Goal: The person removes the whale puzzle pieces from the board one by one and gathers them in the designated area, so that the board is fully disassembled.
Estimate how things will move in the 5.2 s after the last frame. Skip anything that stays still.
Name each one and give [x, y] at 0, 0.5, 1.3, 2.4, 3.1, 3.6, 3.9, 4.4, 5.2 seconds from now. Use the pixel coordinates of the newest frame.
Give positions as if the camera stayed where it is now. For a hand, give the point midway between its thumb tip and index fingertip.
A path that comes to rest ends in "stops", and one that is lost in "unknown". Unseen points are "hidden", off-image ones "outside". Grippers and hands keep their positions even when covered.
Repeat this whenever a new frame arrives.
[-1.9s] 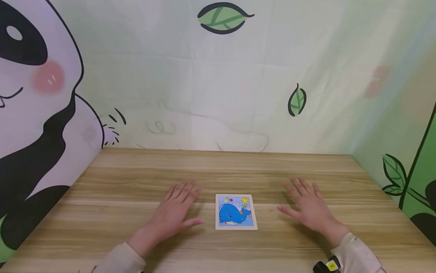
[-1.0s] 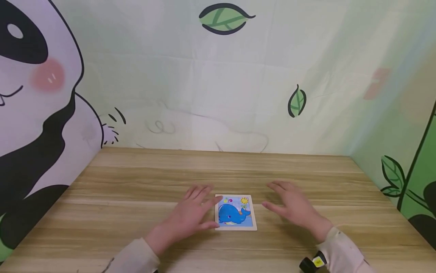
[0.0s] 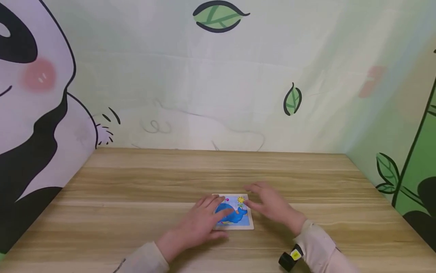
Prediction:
left hand: [228, 216] [229, 221] [230, 224] [230, 224] unknown
right hand: [239, 190] [232, 192] [222, 195] stops

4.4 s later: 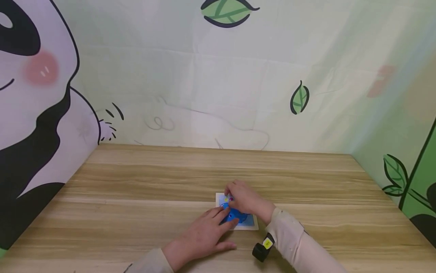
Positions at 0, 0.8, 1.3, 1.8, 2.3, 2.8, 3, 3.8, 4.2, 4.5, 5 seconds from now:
light blue corner puzzle piece with blue tab: [223, 199] [223, 198] [224, 197] [225, 196] [231, 192] [244, 189] [248, 190] [265, 192] [271, 195] stops
right hand: [224, 195] [223, 192] [224, 190] [225, 188] [230, 184] [242, 182] [246, 182] [261, 183] [266, 185] stops

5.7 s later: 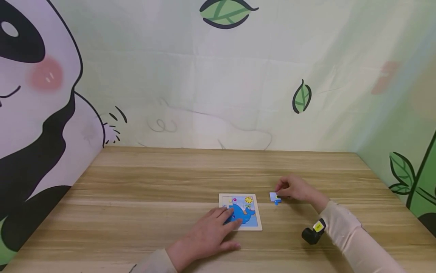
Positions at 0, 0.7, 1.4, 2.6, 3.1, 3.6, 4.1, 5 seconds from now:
right hand: [269, 188] [268, 184] [258, 184] [234, 191] [229, 193] [228, 196] [229, 197] [229, 193]

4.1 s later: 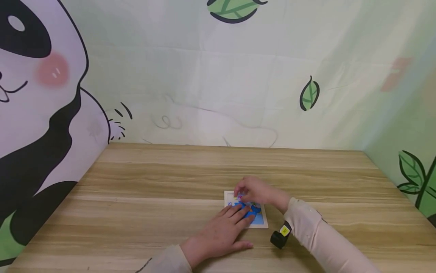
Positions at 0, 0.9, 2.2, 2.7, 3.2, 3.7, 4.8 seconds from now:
puzzle piece with pink fish: [242, 197] [242, 197] [245, 195] [252, 192] [264, 188] [276, 187] [291, 191]
right hand: [234, 194] [234, 191] [238, 187] [245, 183] [255, 180] [266, 179] [279, 181]

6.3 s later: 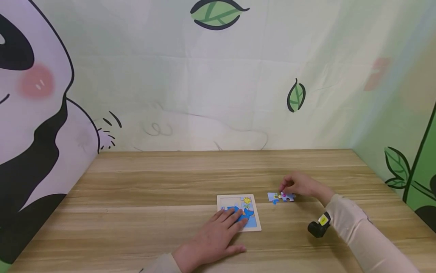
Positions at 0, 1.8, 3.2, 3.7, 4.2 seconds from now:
right hand: [274, 187] [258, 180] [240, 192] stops

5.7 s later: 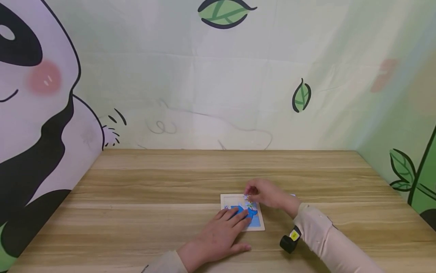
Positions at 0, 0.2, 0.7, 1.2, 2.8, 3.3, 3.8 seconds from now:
puzzle piece with yellow sun: [251, 201] [251, 201] [251, 199] [252, 198] [284, 191] [292, 191] [299, 195]
right hand: [242, 192] [242, 192] [242, 191] [243, 190] [273, 181] [281, 182] [287, 185]

